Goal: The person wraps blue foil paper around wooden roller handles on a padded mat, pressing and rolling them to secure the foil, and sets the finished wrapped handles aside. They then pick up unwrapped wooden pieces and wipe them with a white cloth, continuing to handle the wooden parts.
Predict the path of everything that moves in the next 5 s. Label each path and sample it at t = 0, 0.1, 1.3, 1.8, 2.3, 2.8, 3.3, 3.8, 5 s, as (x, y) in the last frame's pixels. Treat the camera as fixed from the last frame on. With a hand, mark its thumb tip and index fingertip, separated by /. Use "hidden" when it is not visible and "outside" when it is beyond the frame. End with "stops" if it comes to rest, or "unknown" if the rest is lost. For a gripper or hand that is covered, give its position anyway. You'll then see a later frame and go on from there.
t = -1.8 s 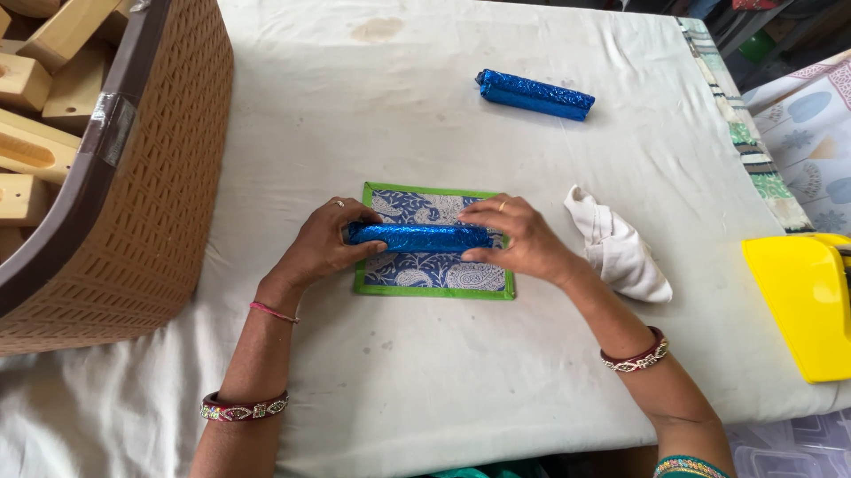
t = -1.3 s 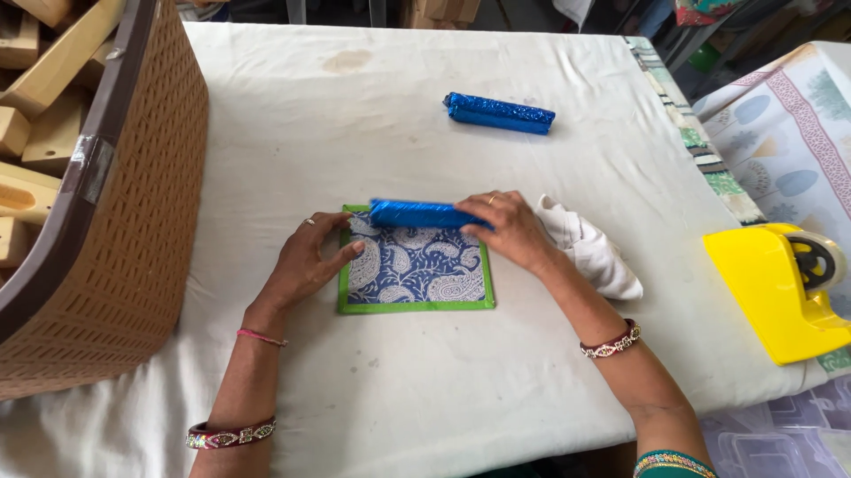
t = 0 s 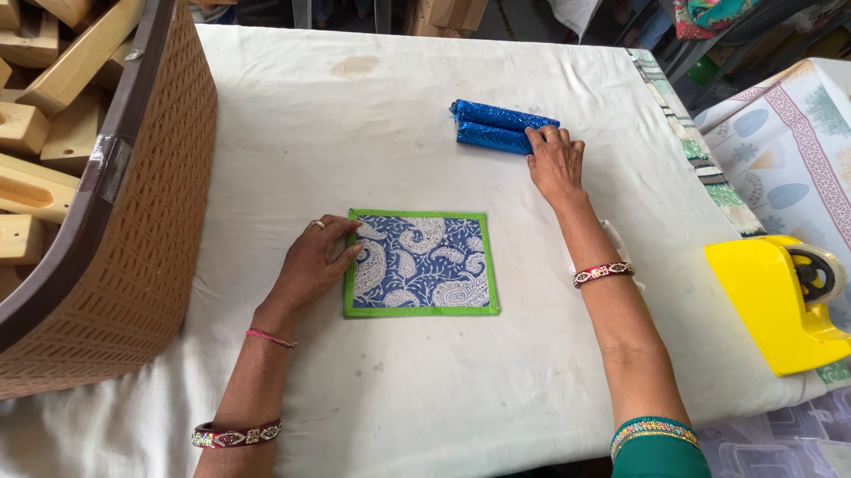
white wiping cloth: (617, 247) (617, 247) (510, 256) (515, 258) (518, 263) (519, 258) (527, 258) (537, 256) (531, 251)
left hand: (359, 247)/(358, 226) (359, 247)/(358, 226) (354, 251)/(359, 234) (212, 361)/(221, 311) outside outside outside outside outside
right hand: (528, 159)/(528, 131) (529, 160)/(530, 130) (511, 215)/(508, 196) (502, 225)/(498, 196) (500, 226)/(497, 198) stops

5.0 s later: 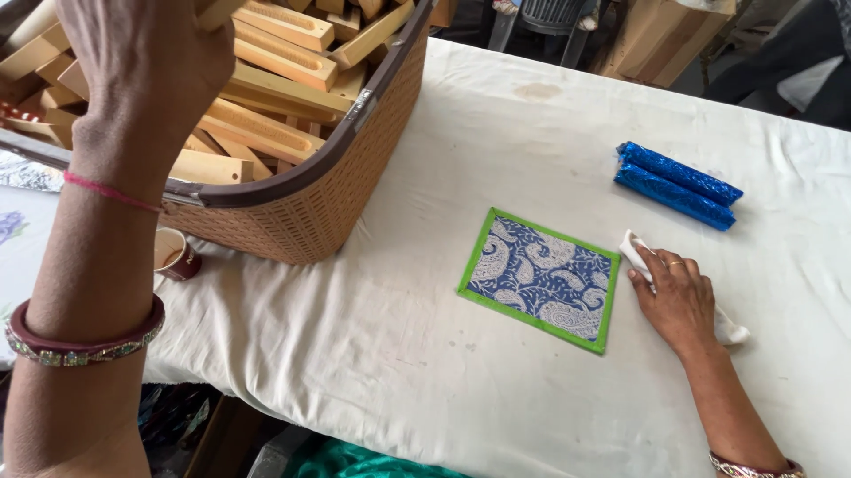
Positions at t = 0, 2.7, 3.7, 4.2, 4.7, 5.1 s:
white wiping cloth: (660, 278) (676, 286) (831, 313) (684, 260) (627, 282) (602, 273)
grooved wooden handle: (206, 17) hidden (565, 271) (569, 271) (550, 253) (543, 259)
right hand: (632, 276)/(641, 251) (638, 273)/(644, 246) outside (677, 260)/(692, 242) (604, 286)/(611, 257) (591, 269)/(596, 246)

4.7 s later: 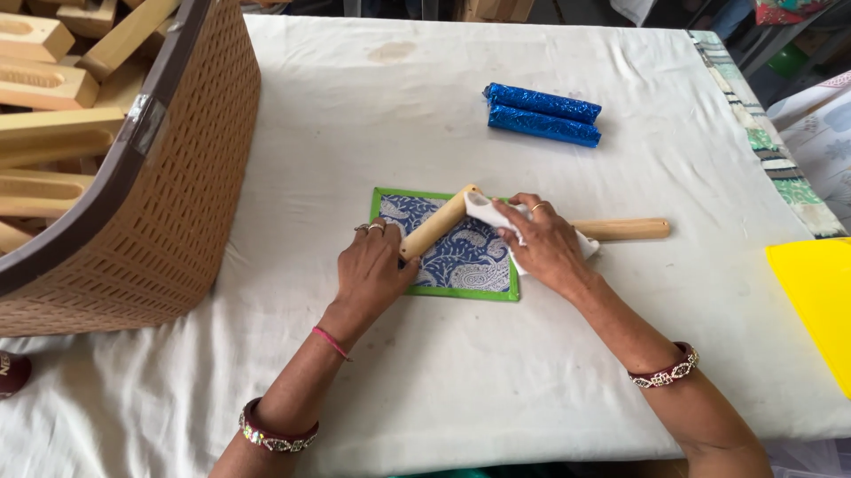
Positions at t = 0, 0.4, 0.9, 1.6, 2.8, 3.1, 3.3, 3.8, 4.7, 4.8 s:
white wiping cloth: (516, 228) (490, 228) (484, 226) (487, 219) (477, 226) (422, 254) (470, 214) (426, 250) (437, 248) (456, 226)
grooved wooden handle: (439, 223) (434, 231) (436, 239) (440, 235) (447, 242) (448, 229) (436, 236) (441, 228) (436, 247) (428, 248)
left hand: (414, 263)/(390, 244) (413, 271)/(390, 250) (417, 270)/(395, 215) (424, 263)/(397, 208) (412, 257)/(420, 246) (399, 256)/(413, 253) (398, 259)/(414, 246) (412, 266)/(420, 258) (420, 278)/(396, 223) (419, 277)/(391, 219)
right hand: (498, 239)/(496, 208) (480, 227)/(477, 204) (462, 228)/(451, 213) (468, 222)/(461, 203) (465, 230)/(459, 211) (422, 278)/(408, 247) (459, 230)/(451, 203) (437, 272)/(415, 243) (450, 268)/(429, 257) (465, 249)/(447, 240)

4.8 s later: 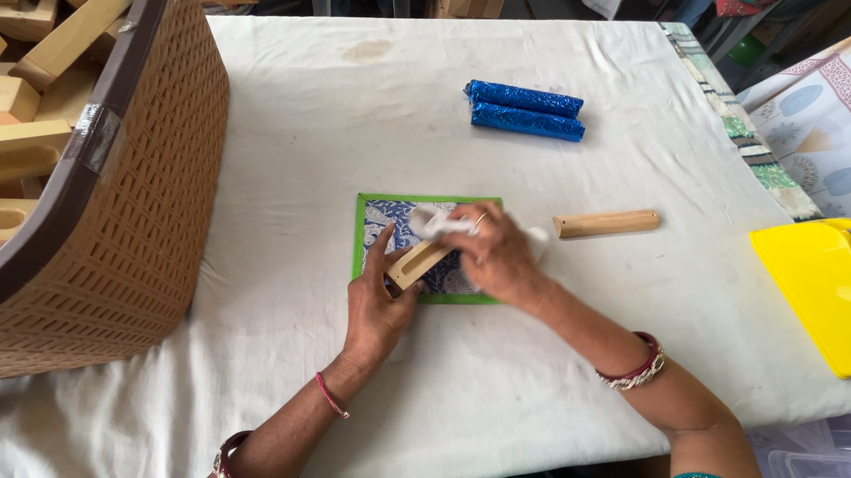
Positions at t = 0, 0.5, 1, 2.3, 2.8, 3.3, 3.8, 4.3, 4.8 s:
white wiping cloth: (455, 230) (439, 263) (484, 214) (442, 252) (451, 240) (481, 204) (420, 257) (448, 221) (456, 206)
grooved wooden handle: (428, 254) (440, 250) (432, 239) (440, 235) (438, 235) (437, 233) (432, 233) (433, 233) (429, 242)
left hand: (420, 284)/(388, 225) (407, 294)/(398, 226) (412, 275)/(387, 230) (414, 282)/(410, 250) (412, 282)/(407, 245) (415, 258)/(404, 244) (405, 281)/(397, 264) (401, 256)/(407, 243) (397, 265)/(411, 259)
right hand: (465, 253)/(446, 245) (440, 290)/(424, 267) (479, 231)/(470, 212) (445, 283)/(423, 271) (455, 271)/(432, 253) (486, 223)/(468, 196) (433, 293)/(397, 269) (451, 261)/(429, 225) (462, 244)/(439, 207)

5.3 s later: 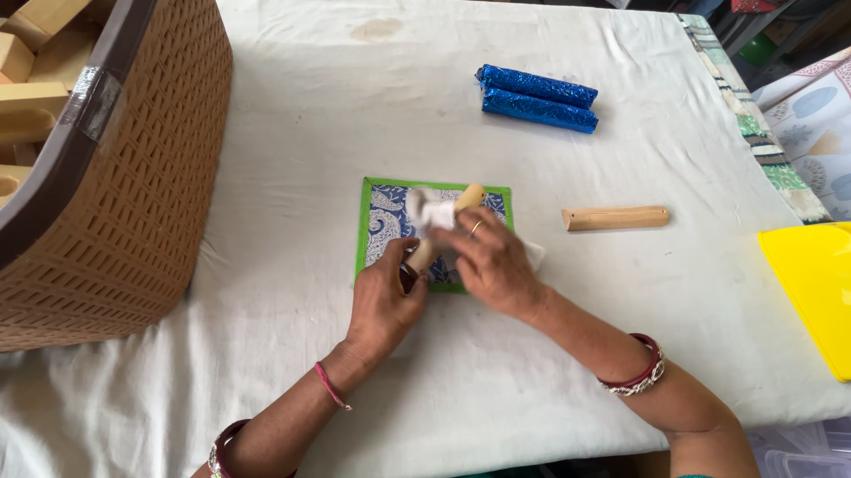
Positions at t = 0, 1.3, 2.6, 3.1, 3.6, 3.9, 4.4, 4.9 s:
white wiping cloth: (452, 222) (440, 251) (484, 227) (481, 232) (441, 246) (488, 202) (512, 191) (464, 214)
grooved wooden handle: (441, 232) (448, 230) (442, 233) (429, 238) (444, 228) (451, 241) (460, 239) (436, 265)
left hand: (420, 274)/(411, 256) (415, 269)/(405, 216) (412, 261)/(414, 221) (404, 246)/(413, 235) (424, 279)/(408, 225) (435, 283)/(428, 230) (439, 290)/(432, 231) (417, 245)/(446, 284)
right hand: (458, 254)/(432, 237) (447, 278)/(417, 252) (476, 240)/(464, 202) (477, 234)/(466, 211) (433, 256)/(411, 221) (486, 206)/(475, 177) (505, 186)/(502, 169) (458, 233)/(452, 198)

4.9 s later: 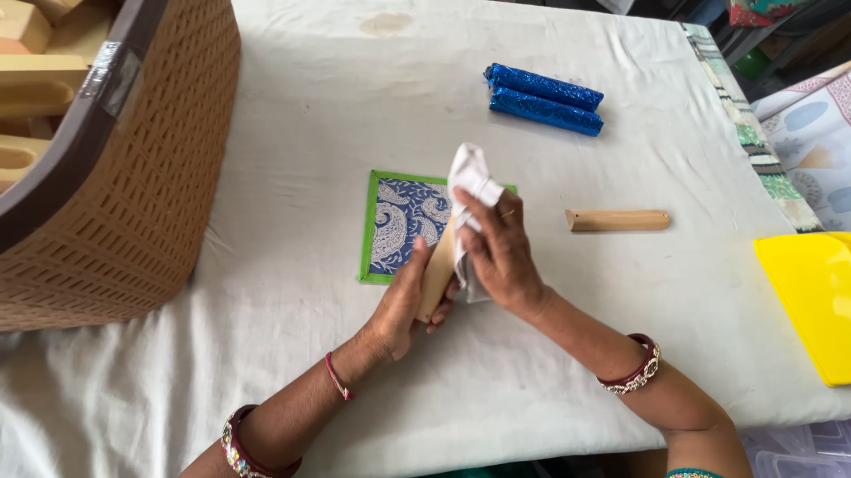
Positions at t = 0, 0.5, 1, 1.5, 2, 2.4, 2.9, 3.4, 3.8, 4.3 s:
white wiping cloth: (472, 210) (442, 239) (463, 241) (409, 279) (419, 272) (488, 234) (467, 298) (444, 305) (465, 295) (474, 277)
grooved wooden handle: (441, 260) (438, 253) (436, 249) (398, 223) (424, 233) (444, 247) (439, 244) (407, 241) (422, 258) (420, 258)
left hand: (424, 239)/(451, 279) (391, 238)/(433, 253) (421, 243)/(445, 265) (368, 226)/(406, 233) (393, 237)/(415, 249) (425, 243)/(445, 272) (438, 248)/(437, 238) (392, 222)/(412, 223) (423, 237)/(434, 236) (425, 234)/(437, 241)
right hand: (466, 228)/(460, 193) (435, 257)/(425, 228) (463, 224)/(475, 176) (412, 306)/(397, 263) (414, 290)/(411, 248) (485, 202)/(488, 173) (453, 249)/(451, 240) (429, 293)/(417, 267) (448, 262)/(442, 228) (457, 250)/(446, 224)

